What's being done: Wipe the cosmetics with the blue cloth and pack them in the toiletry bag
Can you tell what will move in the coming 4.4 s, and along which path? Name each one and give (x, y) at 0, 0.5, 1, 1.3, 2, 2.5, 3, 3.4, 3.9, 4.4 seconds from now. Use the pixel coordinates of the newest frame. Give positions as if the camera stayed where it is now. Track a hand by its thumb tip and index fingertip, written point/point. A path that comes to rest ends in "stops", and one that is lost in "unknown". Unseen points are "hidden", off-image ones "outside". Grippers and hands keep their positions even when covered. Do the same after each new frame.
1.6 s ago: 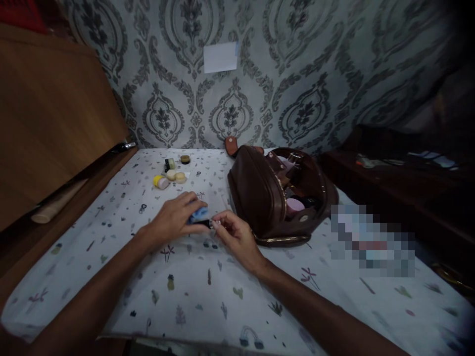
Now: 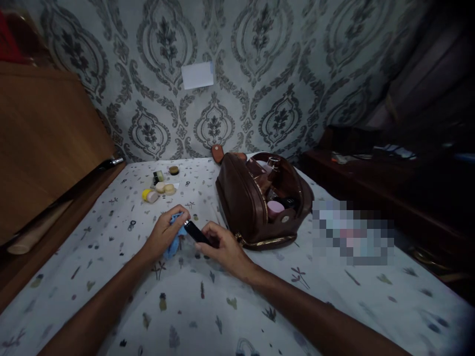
black cosmetic tube with silver cap: (197, 234) (202, 252) (209, 263) (245, 275) (338, 230) (291, 175) (253, 184) (253, 188) (251, 181) (249, 179)
blue cloth: (174, 237) (174, 241) (186, 239) (219, 242) hidden hidden (249, 223) (243, 213) (244, 213) hidden
left hand: (188, 213)/(188, 221) (188, 212)/(187, 222) (203, 221)/(204, 222) (230, 224)/(237, 224) (252, 213)/(268, 202) (242, 218)/(265, 200) (244, 219)/(269, 199) (239, 217)/(266, 201) (242, 216)/(264, 202) (245, 216)/(266, 202)
right hand: (194, 243)/(205, 242) (199, 238)/(198, 248) (206, 241)/(212, 251) (247, 252)/(241, 253) (384, 198)/(375, 187) (315, 158)/(328, 147) (260, 181)/(262, 181) (261, 186)/(257, 181) (257, 182)/(262, 185) (255, 184)/(249, 169)

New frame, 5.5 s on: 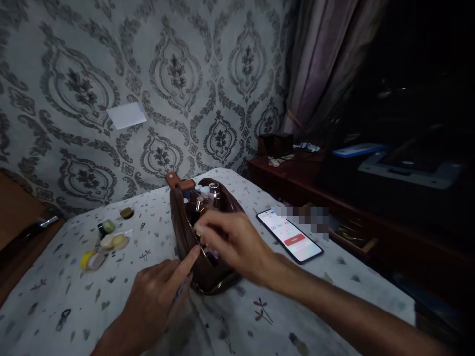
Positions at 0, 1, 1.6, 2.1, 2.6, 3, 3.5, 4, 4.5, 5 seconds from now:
blue cloth: (180, 290) (149, 264) hidden hidden hidden hidden (113, 278) (124, 276) (112, 315) (116, 312)
small white tube with black cap: (123, 234) (123, 234) (123, 234) (123, 234) (123, 234) (123, 234) (123, 234) (143, 273) (138, 286) (136, 289)
left hand: (188, 275)/(201, 244) (144, 272)/(153, 263) (118, 235)/(126, 227) unknown
right hand: (198, 227)/(198, 240) (136, 288)/(138, 287) (146, 299)/(135, 299) (146, 301)/(133, 299) (148, 300)/(135, 299) (147, 296)/(136, 297) (150, 282)/(144, 283) (143, 292)/(143, 278) (137, 305)/(133, 296) (138, 310)/(140, 303)

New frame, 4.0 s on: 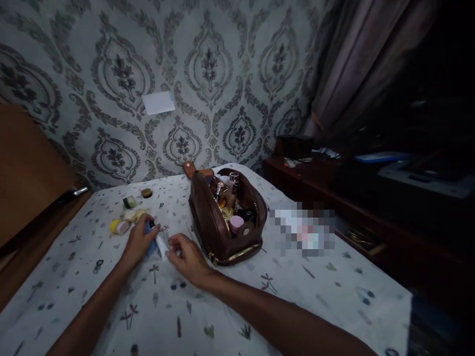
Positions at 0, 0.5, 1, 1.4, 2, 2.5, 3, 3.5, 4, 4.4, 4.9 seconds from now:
blue cloth: (150, 240) (145, 265) (146, 265) (147, 266) (145, 264) (145, 262) (145, 262) (149, 258) (147, 266) (146, 268) (146, 264)
small white tube with black cap: (161, 244) (159, 253) (158, 255) (159, 255) (162, 245) (167, 244) (170, 245) (168, 247) (165, 250) (166, 253) (165, 254)
left hand: (158, 223)/(154, 222) (152, 232)/(147, 242) (151, 234)/(153, 231) (156, 234)/(156, 232) (153, 232)/(153, 233) (154, 231)/(154, 234) (153, 231)/(155, 238) (147, 229)/(153, 236) (150, 233)/(155, 239) (150, 233)/(153, 237) (148, 230)/(151, 234)
right hand: (168, 254)/(167, 243) (164, 262)/(160, 256) (165, 265)/(166, 261) (169, 263)/(164, 251) (172, 252)/(170, 249) (172, 250)/(171, 242) (174, 253)/(172, 250) (170, 253)/(169, 255) (166, 249)/(169, 259) (164, 264)/(164, 249) (160, 258)/(166, 252)

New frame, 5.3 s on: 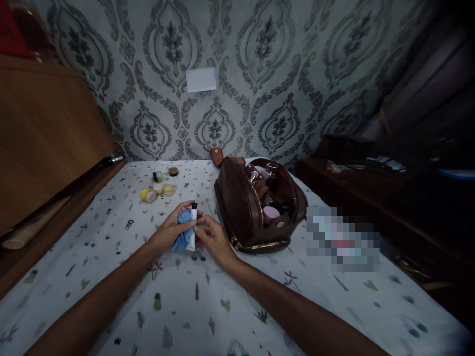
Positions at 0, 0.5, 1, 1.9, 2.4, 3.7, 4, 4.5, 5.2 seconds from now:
blue cloth: (183, 229) (189, 227) (172, 226) (187, 238) (186, 236) (180, 236) stops
small white tube with black cap: (191, 228) (191, 224) (180, 234) (195, 227) (193, 226) (191, 230) stops
left hand: (198, 219)/(195, 203) (194, 230)/(196, 217) (180, 220)/(178, 221) (197, 236)/(193, 231) (194, 234)/(190, 231) (195, 236)/(190, 231) (192, 242)/(190, 229) (187, 237)/(190, 232) (189, 231)/(189, 230)

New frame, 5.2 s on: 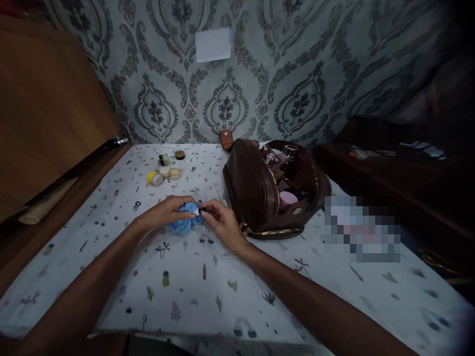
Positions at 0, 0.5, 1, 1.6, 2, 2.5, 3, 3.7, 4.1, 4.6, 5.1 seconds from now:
blue cloth: (186, 218) (189, 217) (186, 218) (189, 215) (187, 215) (189, 215) (188, 215) (195, 217) (190, 219) (185, 217) (183, 217)
left hand: (198, 215)/(197, 213) (197, 224)/(207, 213) (195, 217)/(199, 212) (196, 211)/(202, 209) (198, 212)/(200, 209) (197, 211)/(199, 210) (198, 211)/(199, 210) (205, 217)/(200, 214) (201, 206)/(193, 214) (197, 203)/(193, 212) (198, 212)/(195, 216)
right hand: (201, 213)/(200, 209) (201, 208)/(209, 217) (202, 210)/(203, 208) (202, 206)/(211, 215) (203, 208)/(205, 202) (201, 207)/(208, 213) (201, 209)/(204, 208) (203, 204)/(208, 213) (200, 210)/(204, 208) (201, 206)/(209, 211) (204, 206)/(204, 204)

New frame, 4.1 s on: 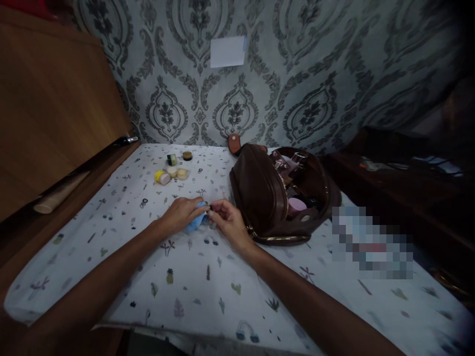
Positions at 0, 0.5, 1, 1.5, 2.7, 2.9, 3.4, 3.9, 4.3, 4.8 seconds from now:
blue cloth: (197, 219) (192, 216) (190, 216) (189, 213) (191, 207) (208, 214) (197, 218) (197, 218) (195, 219) (188, 207)
left hand: (208, 207)/(199, 214) (205, 204)/(200, 212) (205, 212)/(201, 216) (201, 197)/(193, 206) (202, 197)/(203, 203) (215, 221)/(214, 214) (209, 204)/(201, 214) (212, 218)/(208, 219) (210, 207)/(204, 218) (202, 196)/(199, 202)
right hand: (207, 211)/(211, 209) (209, 207)/(216, 212) (212, 207)/(211, 205) (210, 208)/(211, 206) (212, 204)/(219, 214) (213, 204)/(220, 215) (209, 209)/(208, 205) (213, 204)/(217, 213) (210, 208)/(210, 208) (225, 207)/(220, 203)

